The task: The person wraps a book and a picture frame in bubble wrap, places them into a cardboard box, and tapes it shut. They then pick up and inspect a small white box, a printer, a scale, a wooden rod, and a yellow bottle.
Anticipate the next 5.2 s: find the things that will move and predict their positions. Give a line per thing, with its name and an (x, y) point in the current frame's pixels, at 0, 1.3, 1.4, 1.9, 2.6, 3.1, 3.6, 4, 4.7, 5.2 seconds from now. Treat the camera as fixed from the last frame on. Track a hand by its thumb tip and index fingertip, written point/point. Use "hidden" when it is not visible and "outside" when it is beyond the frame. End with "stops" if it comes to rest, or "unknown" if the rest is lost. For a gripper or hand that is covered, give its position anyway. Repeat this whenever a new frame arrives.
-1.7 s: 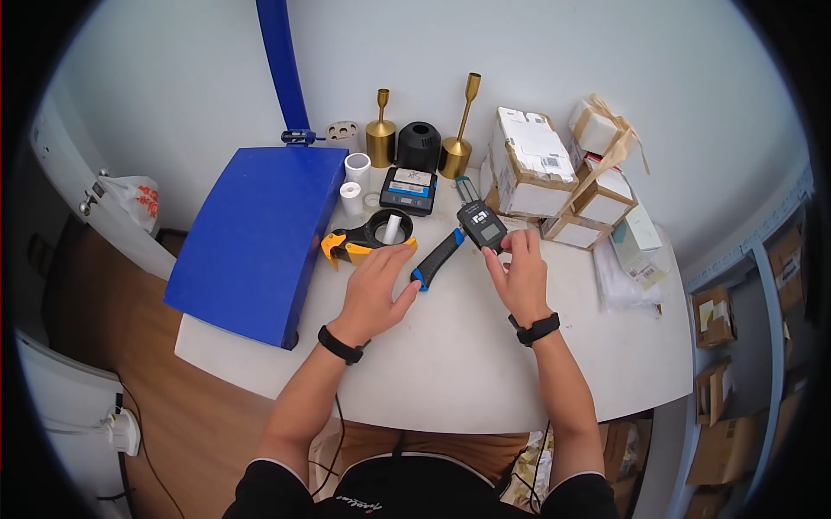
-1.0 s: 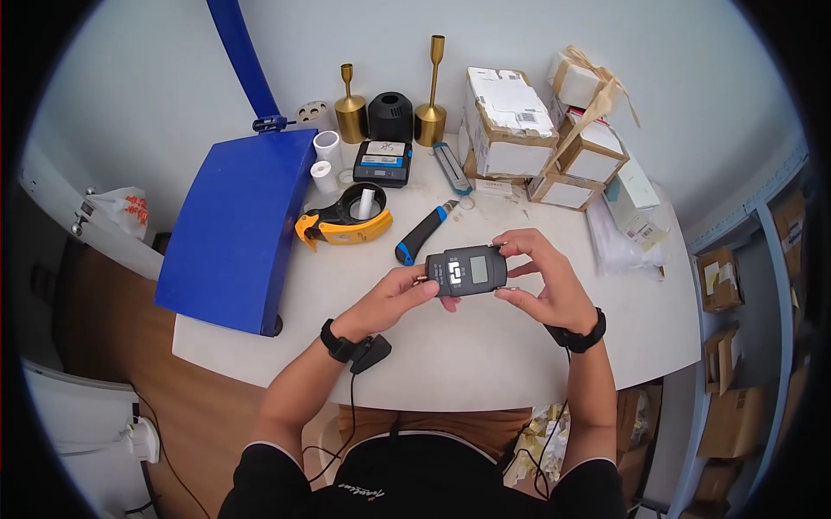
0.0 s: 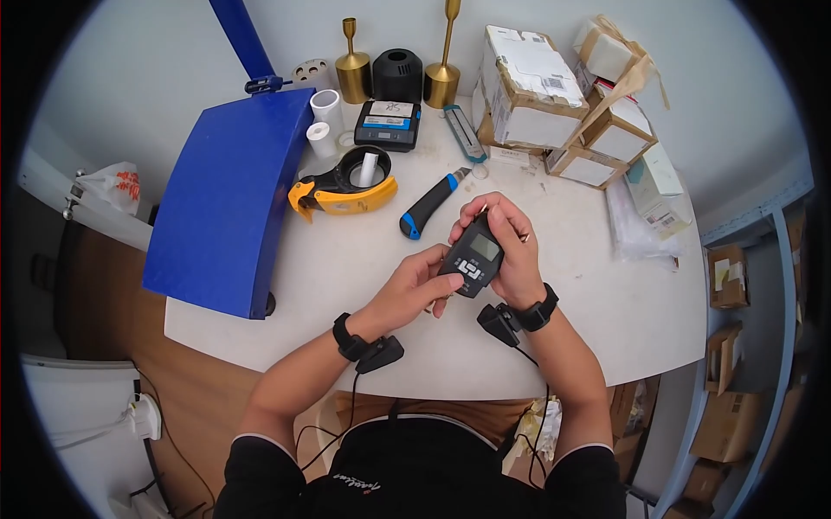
black digital hanging scale: (474, 257) (456, 249) (455, 247) (495, 229) (515, 248) (513, 241) (514, 243) (502, 245) (460, 265) (460, 264)
left hand: (463, 278)/(470, 273) (450, 271)/(461, 262) (450, 272)/(461, 260) (457, 275)/(466, 266) (455, 301)/(460, 310) (448, 300)/(477, 297) (446, 300)/(476, 298) (444, 302)/(476, 289) (455, 281)/(459, 288) (456, 285)/(460, 292)
right hand: (490, 209)/(469, 214) (480, 231)/(441, 196) (476, 232)/(440, 197) (504, 203)/(484, 194) (546, 220)/(506, 210) (561, 200)/(511, 206) (559, 197)/(515, 204) (540, 199)/(497, 209) (480, 229)/(440, 238) (486, 226)/(442, 238)

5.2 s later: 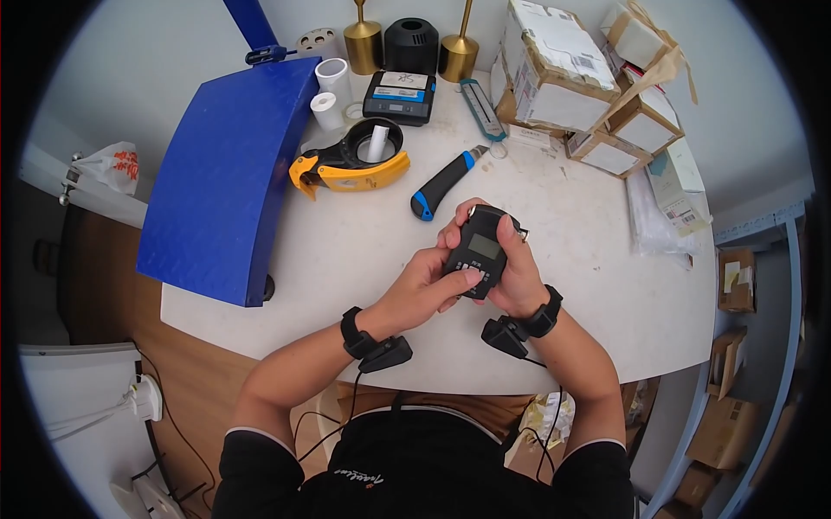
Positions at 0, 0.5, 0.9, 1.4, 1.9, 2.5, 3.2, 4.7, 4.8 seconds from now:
black digital hanging scale: (479, 252) (479, 251) (475, 245) (474, 241) (470, 238) (488, 139) (462, 111) (447, 106) (446, 103)
left hand: (473, 275)/(477, 282) (477, 282)/(479, 281) (476, 275)/(476, 274) (461, 258)/(474, 259) (456, 251)/(468, 252) (439, 234)/(452, 214) (433, 231)/(446, 220) (439, 230)/(453, 227) (438, 230)/(453, 226)
right hand: (512, 212)/(461, 223) (510, 209)/(462, 221) (491, 209)/(459, 209) (479, 207)/(461, 197) (480, 220)/(463, 208) (496, 145)/(484, 143) (454, 111)/(482, 115) (442, 129)/(469, 115) (441, 126)/(467, 113)

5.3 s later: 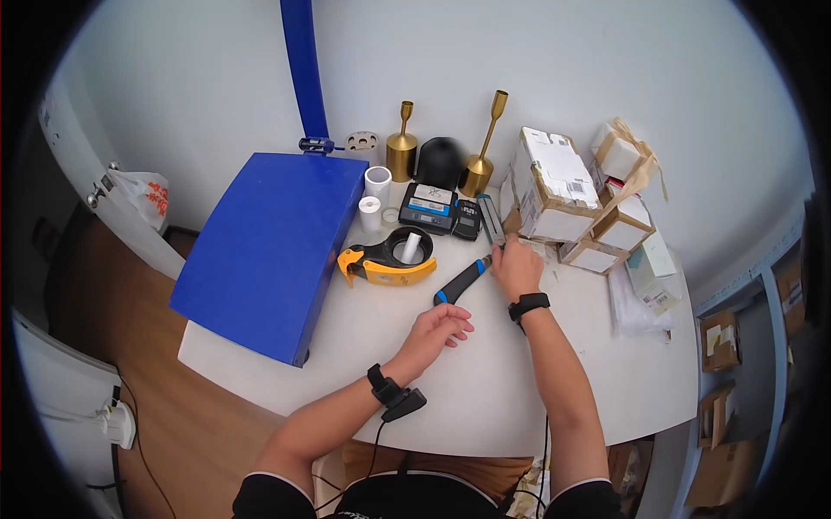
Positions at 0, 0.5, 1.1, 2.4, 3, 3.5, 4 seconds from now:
teal and silver spring scale: (491, 219) (491, 219) (514, 273) (468, 317) (469, 318) (484, 324) (522, 323)
left hand: (459, 320)/(468, 318) (457, 321)/(468, 318) (457, 318)/(467, 313) (477, 344)/(454, 288) (472, 336)/(454, 295) (444, 302)/(446, 290) (469, 327)/(478, 337)
right hand: (497, 245)/(509, 247) (491, 247)/(508, 245) (525, 302)/(532, 306) (481, 356)/(476, 342) (486, 355)/(479, 340) (505, 348)/(496, 338) (561, 305)/(558, 309)

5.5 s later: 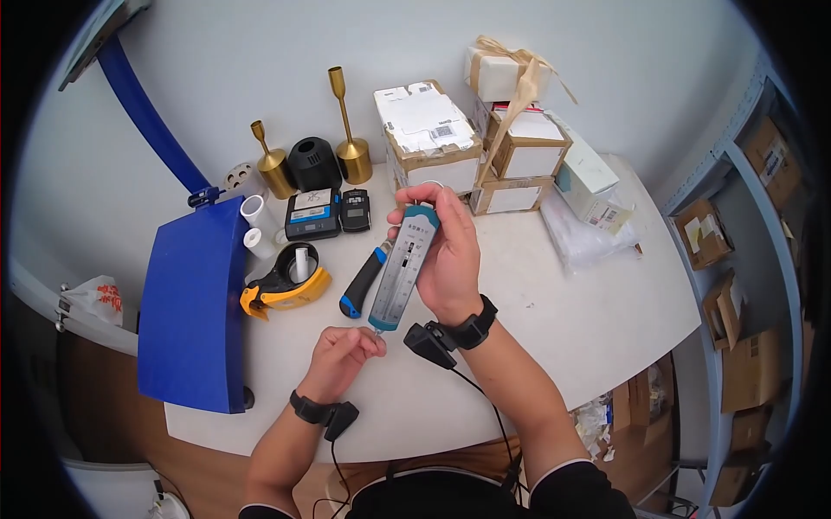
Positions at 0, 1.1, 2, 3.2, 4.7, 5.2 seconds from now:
teal and silver spring scale: (404, 267) (461, 243) (375, 301) (354, 329) (354, 324) (378, 303)
left hand: (355, 334)/(366, 352) (370, 350)/(374, 375) (373, 354)/(386, 329) (358, 330)/(380, 337) (355, 323)/(373, 342) (380, 347)/(397, 344)
right hand: (448, 190)/(412, 192) (520, 171)/(492, 160) (401, 223)/(393, 243) (351, 259)/(353, 280) (357, 255)/(349, 268) (386, 228)/(368, 233)

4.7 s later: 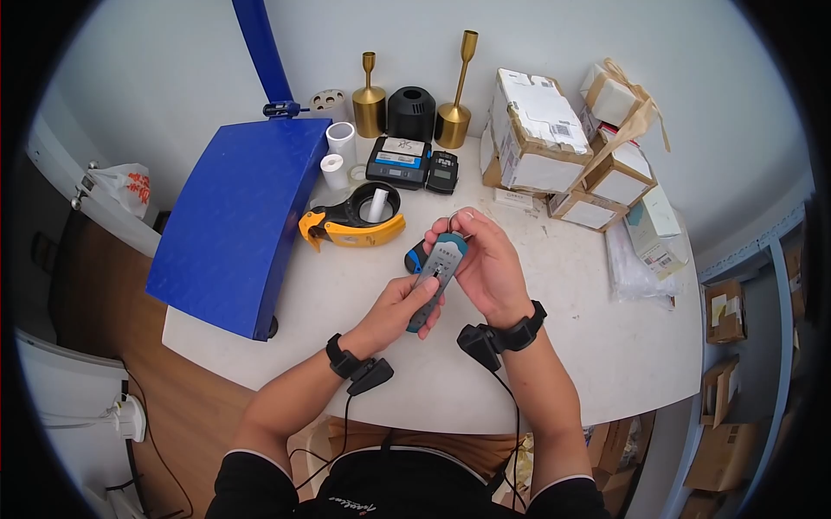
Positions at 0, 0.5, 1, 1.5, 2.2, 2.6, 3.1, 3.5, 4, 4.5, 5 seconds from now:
teal and silver spring scale: (435, 280) (467, 267) (463, 256) (497, 242) (552, 236) (452, 271) (444, 272) (446, 264) (460, 288) (482, 286) (477, 280)
left hand: (433, 280)/(440, 304) (452, 311)/(464, 313) (452, 323)/(469, 310) (449, 333)/(472, 322) (432, 328)/(457, 328) (422, 319)/(448, 310) (434, 297)/(447, 297) (429, 288)/(444, 283) (454, 319)/(465, 313) (456, 320)/(464, 321) (449, 309)/(460, 315)
right hand: (467, 212)/(454, 223) (503, 197)/(482, 196) (483, 221)/(466, 180) (525, 218)/(522, 167) (625, 214)/(600, 166) (457, 239)/(464, 189) (485, 229)/(469, 224) (501, 214)/(481, 219) (473, 245)/(457, 258) (521, 217)/(499, 246) (531, 208)/(516, 237)

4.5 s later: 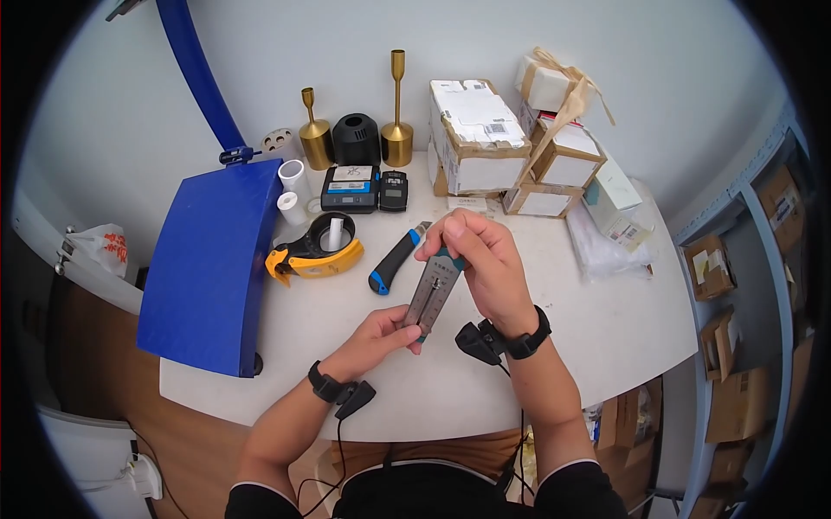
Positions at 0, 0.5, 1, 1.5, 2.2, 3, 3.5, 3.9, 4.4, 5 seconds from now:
teal and silver spring scale: (434, 293) (429, 288) (445, 278) (513, 207) (631, 103) (610, 109) (598, 112) (470, 252) (413, 292) (420, 311)
left hand: (420, 329)/(430, 330) (412, 321)/(425, 324) (417, 329)/(424, 335) (409, 317)/(419, 325) (406, 314)/(416, 318) unknown
right hand: (451, 222)/(437, 253) (461, 211)/(453, 242) (488, 200)/(471, 228) (591, 133)/(567, 144) (610, 27)/(610, 42) (572, 73)/(576, 73) (569, 52)/(580, 63) (469, 218)/(460, 215) (455, 252)/(436, 246) (467, 296)/(451, 296)

